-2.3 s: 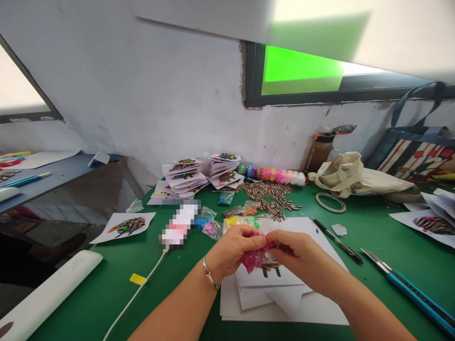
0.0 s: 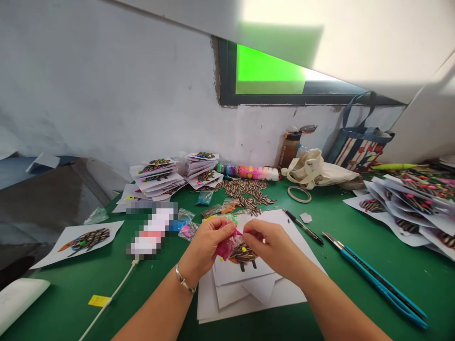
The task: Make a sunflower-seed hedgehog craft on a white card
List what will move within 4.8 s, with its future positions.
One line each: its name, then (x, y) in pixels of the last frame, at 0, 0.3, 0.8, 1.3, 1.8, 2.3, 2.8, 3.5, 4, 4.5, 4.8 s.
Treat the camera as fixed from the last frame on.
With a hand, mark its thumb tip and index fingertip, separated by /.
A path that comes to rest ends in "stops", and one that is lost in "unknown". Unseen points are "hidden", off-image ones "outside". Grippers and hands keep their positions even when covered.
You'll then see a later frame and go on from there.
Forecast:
bag of pink clay: (226, 246) (228, 248) (228, 250) (228, 254) (229, 254) (225, 246) (209, 226) (206, 223) (203, 220) (192, 222) (192, 222)
left hand: (239, 224)/(234, 233) (240, 225)/(235, 234) (240, 224)/(238, 236) (245, 233)/(244, 242) (247, 237)/(246, 242) (237, 222)/(233, 232) (213, 205)/(213, 212) (210, 204)/(210, 211) (206, 209)/(205, 205) (230, 227)/(233, 223) (224, 229)/(228, 226)
right hand: (246, 235)/(248, 245) (249, 234)/(240, 235) (244, 237)/(237, 244) (245, 242)/(241, 247) (246, 238)/(247, 245) (246, 225)/(248, 228) (260, 207)/(255, 212) (252, 216)/(253, 225) (251, 223)/(250, 229) (252, 226)/(247, 227) (254, 231)/(249, 237)

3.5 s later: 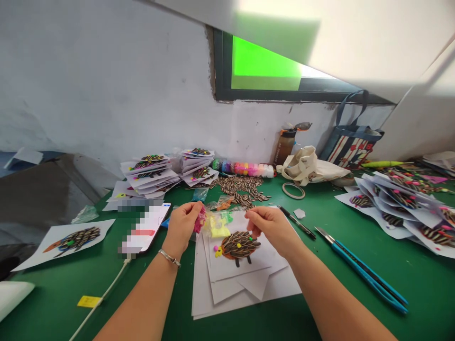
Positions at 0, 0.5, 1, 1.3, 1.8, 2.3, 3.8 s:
bag of pink clay: (200, 221) (197, 218) (185, 219) stops
left hand: (204, 202)/(204, 208) (201, 207)/(199, 202) (224, 224)/(228, 220) (219, 225)/(222, 223) (225, 222)/(228, 226) (225, 222)/(227, 228) (225, 223)/(227, 230)
right hand: (247, 213)/(247, 221) (246, 220)/(244, 226) (246, 222)/(242, 223) (248, 228)/(244, 234) (257, 242)/(250, 243) (252, 246)/(246, 249) (257, 249)/(247, 251)

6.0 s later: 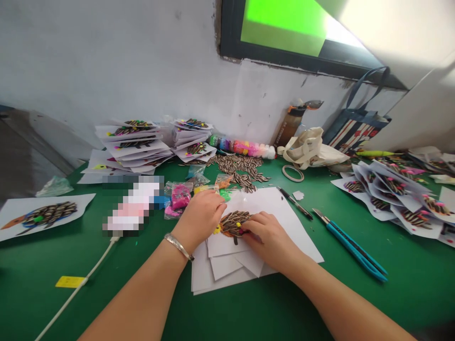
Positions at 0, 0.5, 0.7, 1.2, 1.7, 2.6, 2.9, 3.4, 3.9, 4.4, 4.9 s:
seed hedgehog card: (235, 227) (237, 226) (236, 228) (237, 224) (245, 215) (230, 197) (220, 185) (207, 167) (205, 172) (211, 143) (186, 149)
small pink clay ball: hidden (240, 232) (240, 232) (242, 229) (248, 220) (234, 201) (220, 188) hidden hidden hidden hidden
left hand: (225, 203)/(222, 213) (220, 201)/(219, 213) (220, 201)/(218, 212) (220, 200)/(218, 210) (218, 190)/(217, 199) (210, 184)/(205, 193) (194, 173)/(192, 185) (179, 172)/(181, 172) (178, 174)/(179, 171) (172, 173)/(179, 174) (190, 176)/(196, 183)
right hand: (246, 232)/(241, 233) (264, 214)/(254, 211) (261, 213)/(252, 207) (260, 207)/(255, 211) (267, 198)/(267, 201) (259, 209)/(258, 204) (241, 192)/(241, 189) (226, 166)/(223, 163) (223, 171)/(220, 171) (213, 152)/(215, 145) (197, 135)/(201, 134)

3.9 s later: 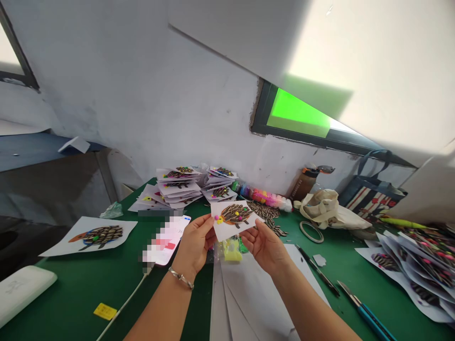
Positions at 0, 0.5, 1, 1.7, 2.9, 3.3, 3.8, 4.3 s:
seed hedgehog card: (235, 218) (241, 193) (218, 192) (225, 193) stops
blank white card: (255, 296) (255, 296) (255, 296) (262, 283) (266, 301) (266, 300) (262, 296) (260, 288)
bag of green clay: (243, 246) (243, 246) (243, 246) (243, 246) (243, 246) (251, 238) (259, 233) (259, 233)
left hand: (216, 218)/(216, 215) (211, 216)/(215, 216) (226, 221)/(227, 227) (240, 256)/(244, 246) (249, 272)/(248, 279) (244, 274)/(248, 280) (248, 269)/(249, 272) (248, 262)/(249, 261)
right hand: (252, 221)/(248, 220) (244, 202)/(246, 195) (231, 184)/(233, 183) outside/(252, 313) (266, 257)/(255, 239) (269, 244)/(264, 247) (271, 313)/(255, 283) (261, 302)/(256, 276)

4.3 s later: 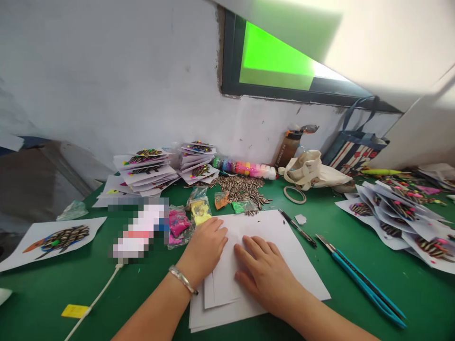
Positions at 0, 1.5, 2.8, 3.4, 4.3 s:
left hand: (226, 238)/(229, 236) (243, 288)/(244, 246) unknown
right hand: (240, 271)/(235, 248) (249, 261)/(246, 235) (240, 269)/(237, 237) (251, 273)/(243, 239) (281, 228)/(279, 216)

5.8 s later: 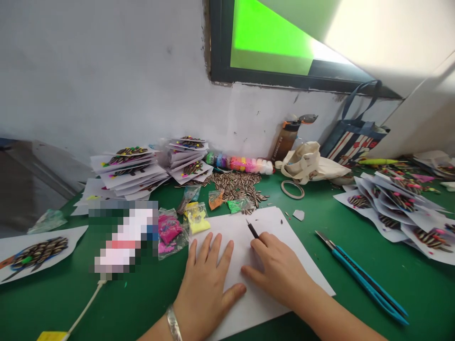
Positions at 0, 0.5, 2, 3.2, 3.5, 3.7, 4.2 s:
black pen: (257, 237) (246, 244) (252, 230) (264, 248) (260, 253) (264, 252) (269, 236)
left hand: (242, 284)/(235, 245) (236, 274)/(228, 242) (234, 276)/(226, 268) (242, 296)/(248, 274) (235, 291)/(243, 265) (236, 290)/(245, 264) (234, 285)/(243, 260)
right hand: (250, 265)/(255, 258) (253, 262)/(240, 258) (251, 248)/(247, 247) (258, 248)/(259, 245) (262, 250)/(257, 257) (260, 250)/(255, 254) (252, 231)/(251, 241)

